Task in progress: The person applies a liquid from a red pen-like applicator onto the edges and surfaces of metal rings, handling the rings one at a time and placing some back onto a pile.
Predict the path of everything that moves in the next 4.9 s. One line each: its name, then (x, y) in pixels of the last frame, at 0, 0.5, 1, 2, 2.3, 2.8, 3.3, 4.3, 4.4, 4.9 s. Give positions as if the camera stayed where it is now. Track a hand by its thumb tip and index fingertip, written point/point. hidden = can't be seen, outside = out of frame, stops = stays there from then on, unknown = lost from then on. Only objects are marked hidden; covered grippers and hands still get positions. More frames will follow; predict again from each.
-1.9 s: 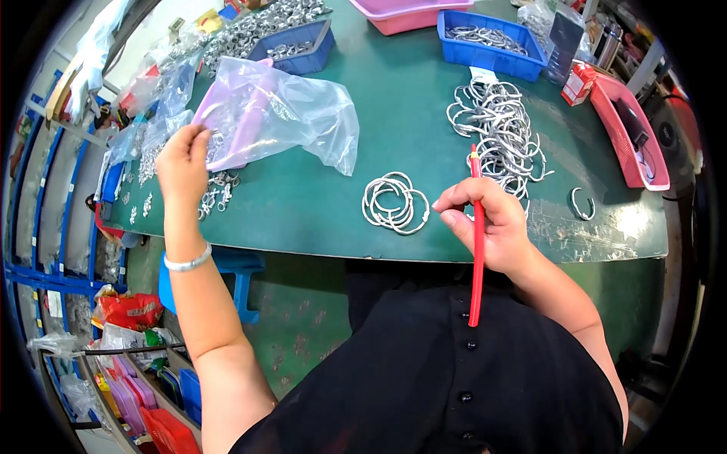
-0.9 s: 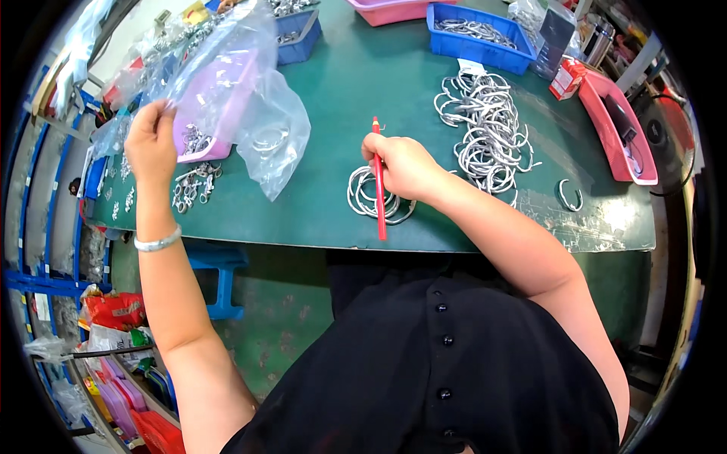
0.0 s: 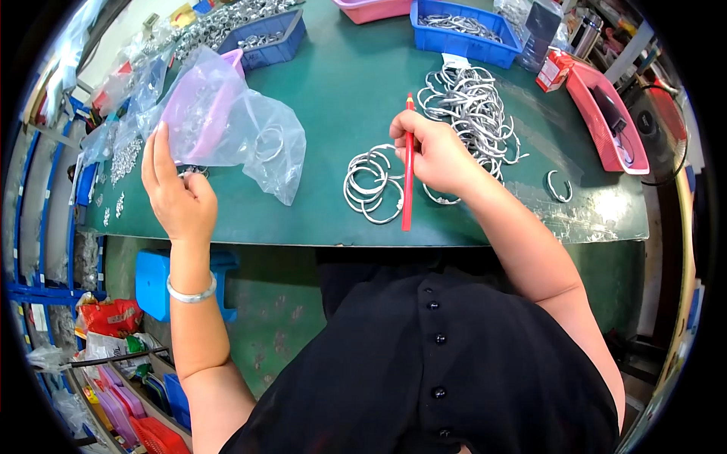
red pen-like applicator: (409, 162) (437, 161) (464, 188) (470, 199) (469, 204) (468, 210) (458, 223) (401, 192) (401, 191) (409, 180)
hinged metal ring: (387, 162) (411, 154) (396, 167) (407, 173) (396, 172) (401, 181) (377, 187) (272, 161) stops
left hand: (181, 174)/(161, 123) (245, 203)/(229, 167) (376, 197)/(384, 185) (377, 197)/(383, 188) (360, 182)/(377, 191) (367, 189)/(383, 197) (346, 191)/(361, 200) (154, 114)/(153, 96) (174, 134)/(170, 118) (368, 213)/(357, 211)
right hand: (402, 145)/(401, 133) (424, 140)/(426, 127) (426, 164)/(431, 145) (428, 176)/(435, 155) (424, 179)/(431, 159) (419, 183)/(427, 168) (414, 197)/(421, 185) (394, 182)/(395, 168) (395, 183)/(397, 168) (418, 170)/(415, 152)

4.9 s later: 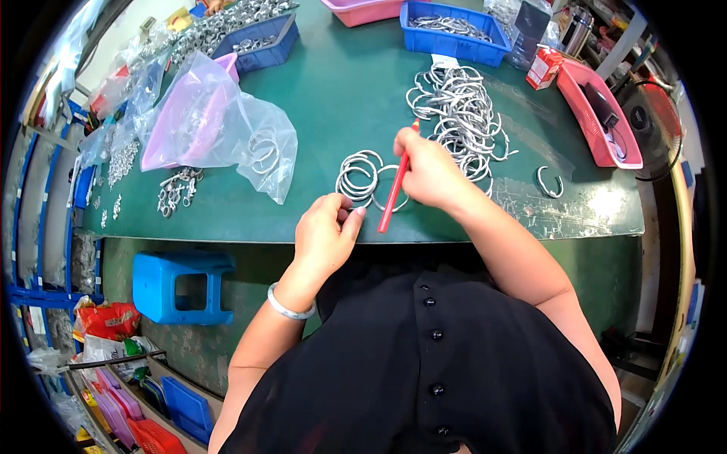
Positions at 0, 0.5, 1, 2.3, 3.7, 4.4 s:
red pen-like applicator: (398, 178) (441, 177) (445, 186) (447, 215) (393, 204) (442, 186)
hinged metal ring: (390, 187) (378, 173) (373, 175) (349, 186) hidden hidden
left hand: (357, 211)/(347, 210) (350, 190)/(366, 187) (339, 182)/(358, 183) (332, 188)/(345, 179) (264, 159)/(269, 152) (333, 184)/(352, 189)
right hand: (406, 168)/(403, 150) (404, 158)/(410, 144) (407, 161)/(410, 154) (406, 201)/(410, 178) (380, 196)/(377, 190) (406, 160)/(412, 149)

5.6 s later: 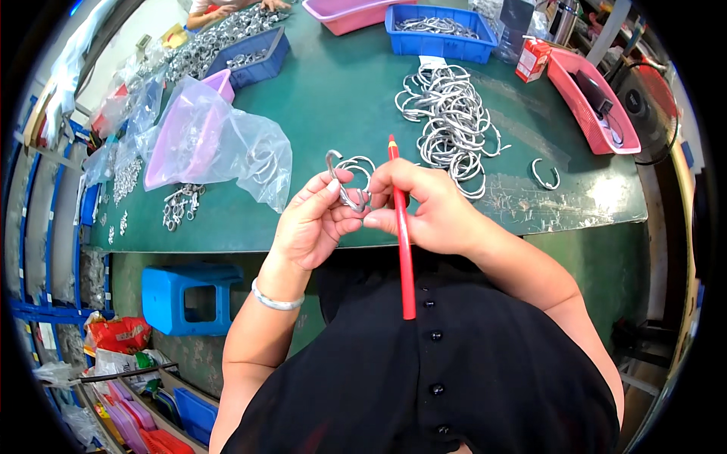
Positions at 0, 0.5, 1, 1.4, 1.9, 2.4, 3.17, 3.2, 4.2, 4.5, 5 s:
red pen-like applicator: (403, 227) (413, 220) (425, 213) (422, 215) (401, 209) (380, 201) (376, 195) (377, 193) (403, 209) (412, 203) (405, 203)
clear plastic bag: (223, 142) (223, 142) (223, 142) (223, 142) (223, 142) (228, 135) (220, 149) (222, 150) (203, 163) stops
hinged metal ring: (348, 183) (349, 185) (364, 187) (360, 186) (140, 121) hidden hidden hidden hidden hidden hidden
left hand: (327, 181)/(345, 173) (334, 187)/(350, 169) (338, 197)/(345, 174) (340, 208)/(343, 195) (141, 146)/(140, 139) (163, 162)/(163, 146) (164, 138)/(162, 129) (166, 141)/(164, 131) (326, 180)/(342, 185) (331, 181)/(346, 183) (328, 187)/(341, 187)
right hand: (372, 219)/(380, 192) (391, 200)/(391, 187) (399, 189)/(401, 178) (393, 192)/(395, 177) (380, 192)/(380, 178) (377, 190)/(368, 185) (369, 184)/(363, 180) (368, 181)/(362, 178) (387, 203)/(376, 199) (390, 197)/(388, 179) (383, 197)/(384, 175)

